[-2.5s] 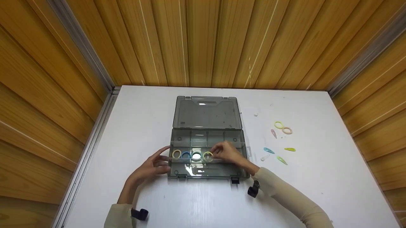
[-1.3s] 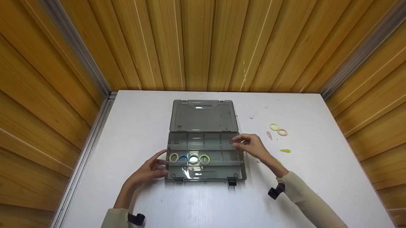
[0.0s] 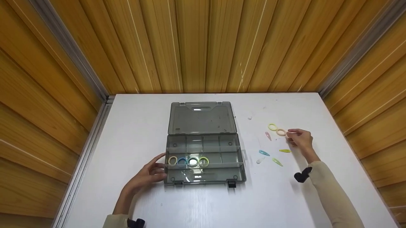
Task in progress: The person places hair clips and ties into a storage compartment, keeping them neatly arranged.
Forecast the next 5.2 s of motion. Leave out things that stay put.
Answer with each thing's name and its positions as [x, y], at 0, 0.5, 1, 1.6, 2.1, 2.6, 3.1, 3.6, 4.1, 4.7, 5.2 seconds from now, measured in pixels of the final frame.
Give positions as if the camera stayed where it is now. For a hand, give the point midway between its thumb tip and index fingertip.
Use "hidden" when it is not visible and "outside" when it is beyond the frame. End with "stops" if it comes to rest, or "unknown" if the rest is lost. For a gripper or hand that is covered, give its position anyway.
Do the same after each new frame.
peach hair tie: [281, 132] [281, 132] [280, 133] [279, 135] [268, 131] [254, 133] [242, 140] [231, 149] [224, 154] [217, 159] [215, 162]
right hand: [291, 134] [290, 132] [285, 132] [285, 134] [274, 131] [260, 132] [247, 140] [235, 148] [228, 154] [222, 160] [220, 161]

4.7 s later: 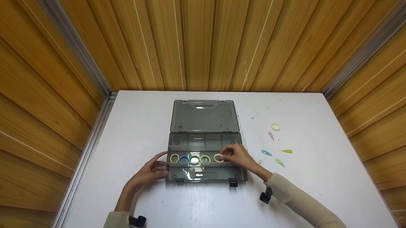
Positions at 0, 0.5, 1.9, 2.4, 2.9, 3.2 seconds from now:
right hand: [224, 158] [222, 160] [224, 157] [247, 142] [271, 129] [281, 122]

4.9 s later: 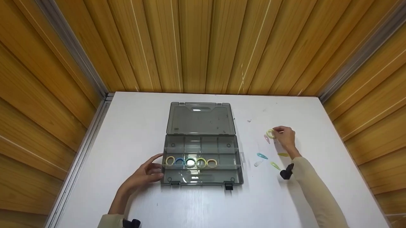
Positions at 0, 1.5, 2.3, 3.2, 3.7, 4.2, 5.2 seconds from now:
yellow hair tie: [271, 134] [234, 148] [222, 160] [222, 162] stops
right hand: [277, 132] [239, 148] [227, 159] [227, 161] [227, 161] [227, 160] [262, 151]

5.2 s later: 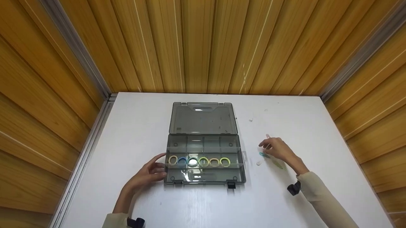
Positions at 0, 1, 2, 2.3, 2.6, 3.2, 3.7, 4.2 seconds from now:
blue hair clip: [263, 155] [261, 153] [251, 137] [244, 136] [234, 135] [214, 135] [200, 136] [190, 137]
right hand: [264, 150] [264, 153] [254, 140] [246, 138] [236, 138] [217, 138] [203, 139] [193, 140]

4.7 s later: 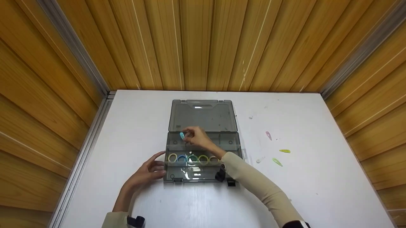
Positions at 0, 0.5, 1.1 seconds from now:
blue hair clip: [182, 136] [178, 139] [173, 141]
right hand: [186, 138] [182, 142] [179, 143]

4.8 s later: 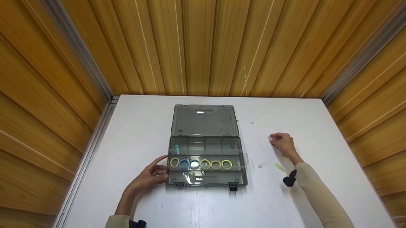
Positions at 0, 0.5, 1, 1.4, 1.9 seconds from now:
pink hair clip: [270, 139] [267, 138] [252, 129] [236, 130] [217, 135]
right hand: [275, 140] [272, 139] [256, 132] [240, 132] [220, 138]

